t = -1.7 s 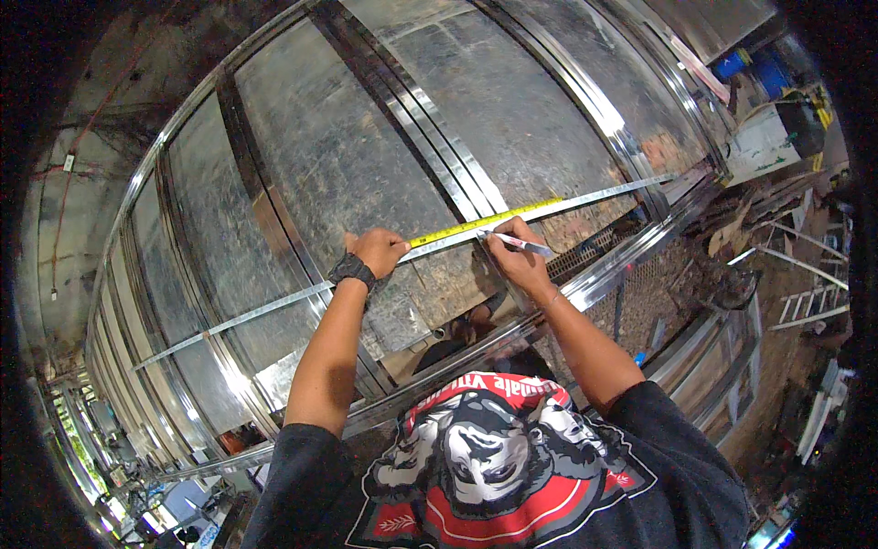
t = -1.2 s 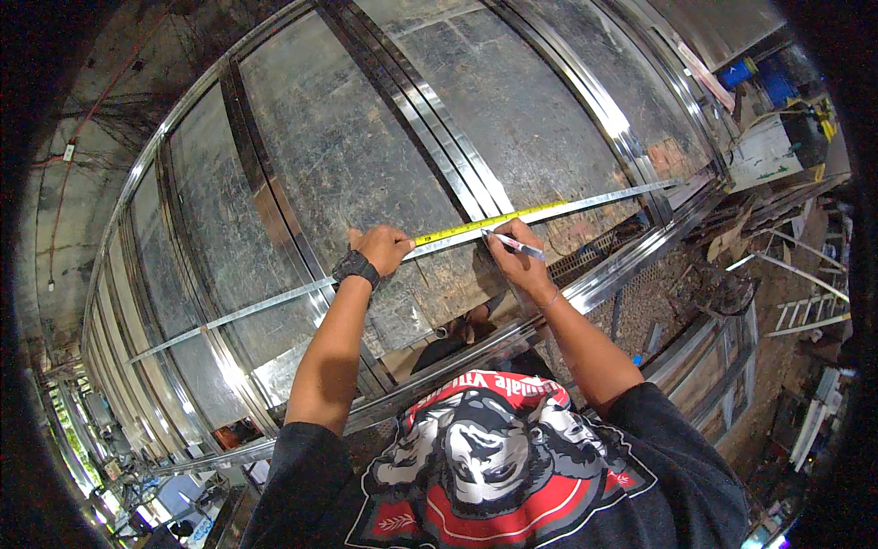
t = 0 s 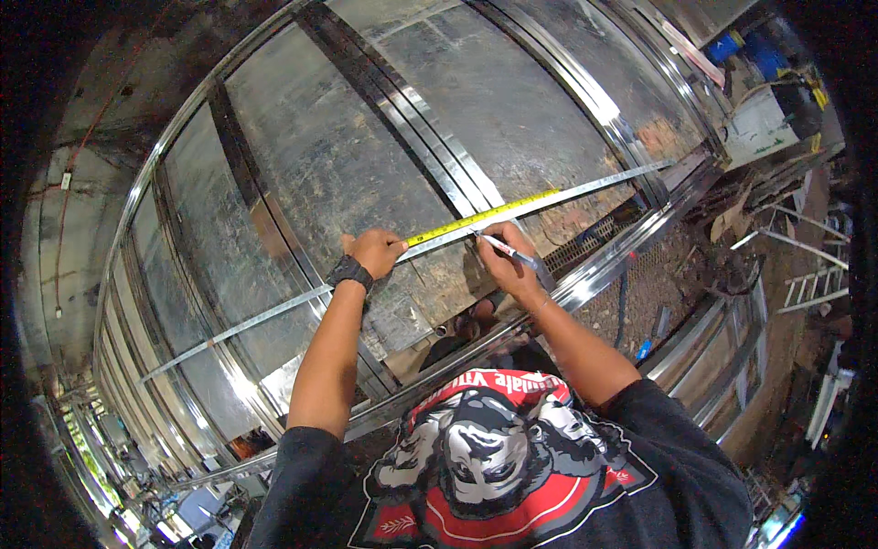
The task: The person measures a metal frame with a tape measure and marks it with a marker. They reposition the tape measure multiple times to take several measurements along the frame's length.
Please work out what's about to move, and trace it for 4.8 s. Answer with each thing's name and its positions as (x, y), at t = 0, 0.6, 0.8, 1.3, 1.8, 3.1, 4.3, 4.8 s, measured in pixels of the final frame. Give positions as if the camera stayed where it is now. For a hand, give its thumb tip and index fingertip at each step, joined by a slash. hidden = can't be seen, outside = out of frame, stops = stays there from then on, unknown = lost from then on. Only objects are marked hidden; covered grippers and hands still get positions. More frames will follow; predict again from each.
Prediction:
yellow tape measure with purple case: (450, 228) (452, 228) (452, 227) (452, 223) (403, 205) (338, 266) (384, 252) (395, 249)
white marker pen: (508, 251) (496, 246) (495, 244) (525, 266) (518, 318) (514, 309) (491, 232) (492, 239)
left hand: (404, 247)/(398, 252) (409, 247)/(404, 251) (409, 246)/(404, 251) (407, 244)/(400, 248) (351, 266)/(347, 267) (318, 338)/(318, 343) (338, 276)/(332, 275) (358, 269)/(357, 268)
right hand: (482, 242)/(489, 237) (473, 241)/(480, 236) (473, 240)/(480, 236) (501, 257)/(505, 245) (506, 296)/(510, 278) (509, 288)/(513, 272) (482, 225)/(471, 203) (484, 229)/(472, 206)

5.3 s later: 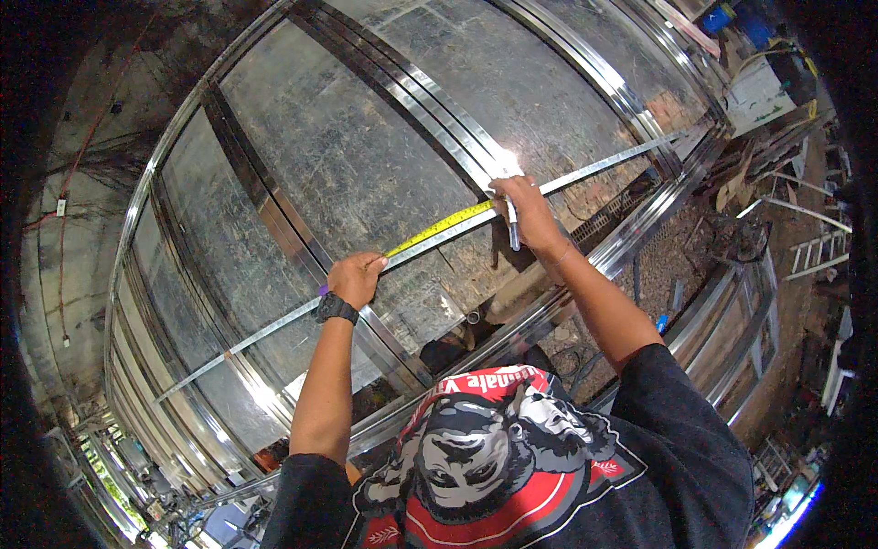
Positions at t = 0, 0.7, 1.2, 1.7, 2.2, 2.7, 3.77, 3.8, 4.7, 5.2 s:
white marker pen: (512, 222) (518, 218) (521, 217) (528, 258) (502, 261) (487, 262) (485, 257) (484, 256) (478, 250) (470, 261)
left hand: (384, 260)/(379, 259) (404, 253)/(401, 246) (404, 250)/(402, 247) (404, 251)/(401, 247) (406, 249)/(402, 246) stops
right hand: (500, 203)/(494, 186) (500, 203)/(497, 186) (502, 202)/(500, 184) (502, 233)/(499, 212) (482, 248)/(477, 228) (468, 254)/(461, 235) (455, 255)/(458, 245) (454, 253)/(459, 245) (453, 248)/(460, 239) (444, 257)/(448, 248)

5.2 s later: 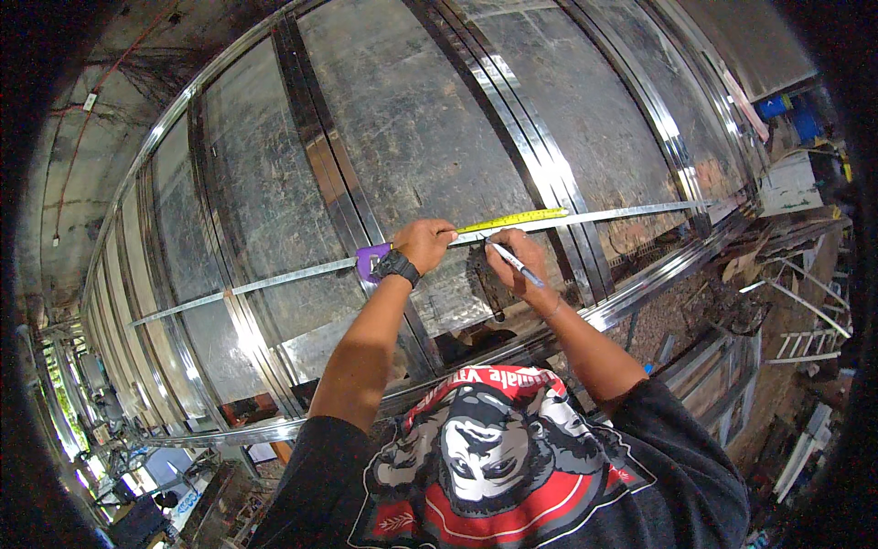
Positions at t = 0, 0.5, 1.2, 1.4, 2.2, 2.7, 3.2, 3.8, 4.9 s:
yellow tape measure with purple case: (475, 228) (477, 227) (474, 227) (474, 228) (476, 227) (477, 226) (475, 226) (449, 232) (441, 234)
white marker pen: (514, 262) (508, 268) (511, 265) (508, 265) (503, 265) (531, 281) (537, 244) (510, 251) (512, 240)
left hand: (454, 235)/(450, 231) (453, 235)/(450, 232) (455, 235)/(449, 231) (455, 235)/(449, 231) (454, 235)/(449, 231) (454, 235)/(449, 230) (452, 234)/(448, 229) (413, 246)/(409, 236) (413, 244)/(410, 241)
right hand: (491, 251)/(497, 243) (487, 255)/(493, 244) (489, 252)/(495, 242) (487, 252)/(493, 243) (484, 251)/(491, 242) (510, 254)/(514, 237) (528, 226)/(521, 208) (506, 240)/(496, 216) (500, 224)/(493, 214)

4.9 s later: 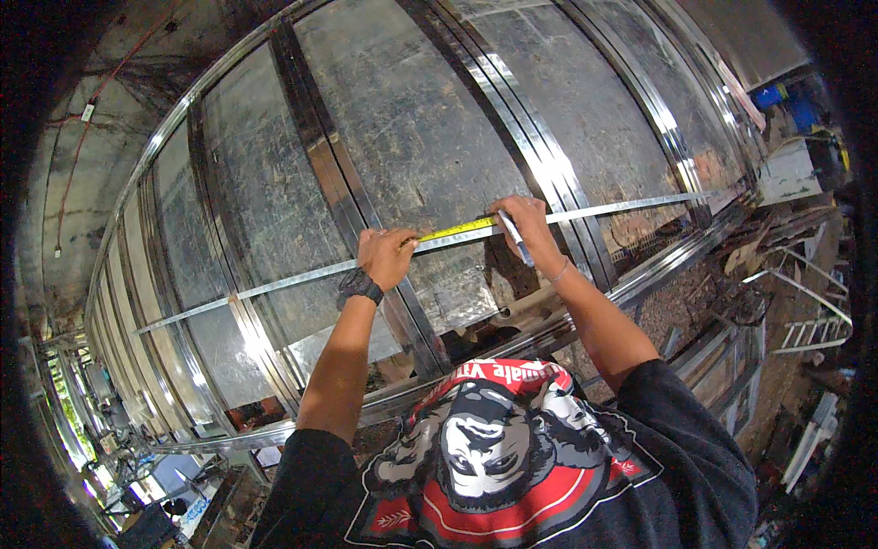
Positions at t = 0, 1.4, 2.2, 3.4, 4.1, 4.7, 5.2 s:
white marker pen: (514, 236) (586, 229) (550, 255) (502, 249) (564, 298) (555, 321) (560, 316)
right hand: (502, 220)/(495, 210) (567, 202)/(570, 194) (512, 233)/(514, 226) (474, 244)/(484, 239) (542, 280)/(547, 276) (539, 297)/(544, 290) (549, 292)/(555, 286)

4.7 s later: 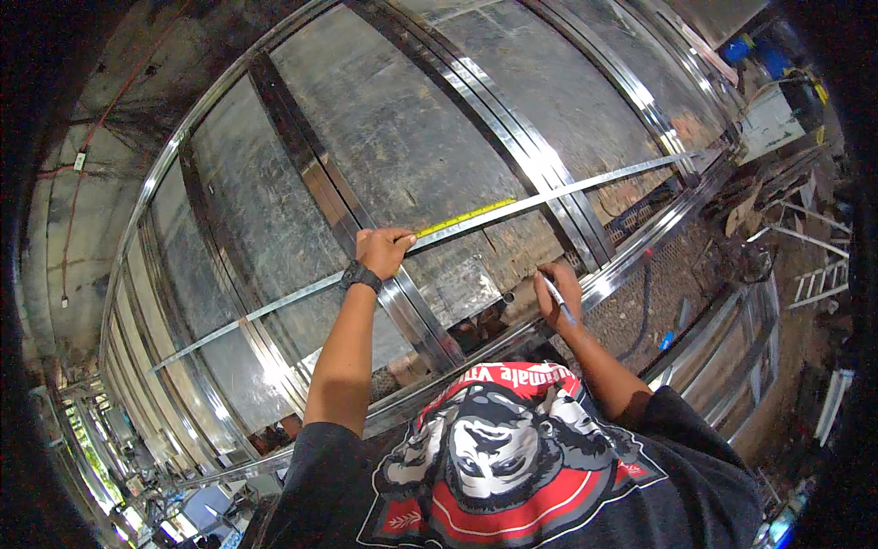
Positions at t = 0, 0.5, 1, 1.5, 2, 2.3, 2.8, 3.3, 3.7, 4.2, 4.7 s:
white marker pen: (558, 299) (563, 293) (567, 292) (538, 271) (539, 281) (555, 314) (555, 308) stops
right hand: (539, 278)/(543, 271) (548, 271)/(553, 265) (552, 267)/(557, 261) (514, 251)/(520, 243) (514, 261)/(521, 254) (542, 287)/(546, 278) stops

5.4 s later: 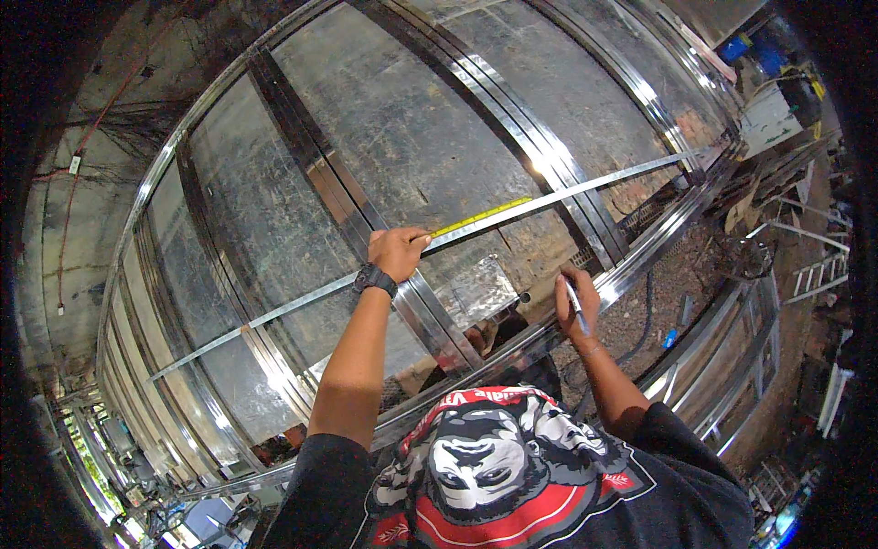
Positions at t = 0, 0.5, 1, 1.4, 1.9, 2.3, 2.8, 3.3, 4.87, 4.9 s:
white marker pen: (575, 303) (576, 302) (575, 302) (578, 301) (572, 307) (621, 276) stops
left hand: (428, 238)/(426, 237) (427, 238)/(425, 235) (427, 237)/(426, 236) (427, 237)/(425, 235) (426, 241)/(422, 238) (419, 245)/(415, 245) (413, 251)/(408, 255) stops
right hand: (561, 279)/(566, 271) (562, 278)/(565, 272) (562, 277)/(567, 272) (563, 275)/(567, 270) (560, 279)/(562, 271) (611, 253)/(615, 231) stops

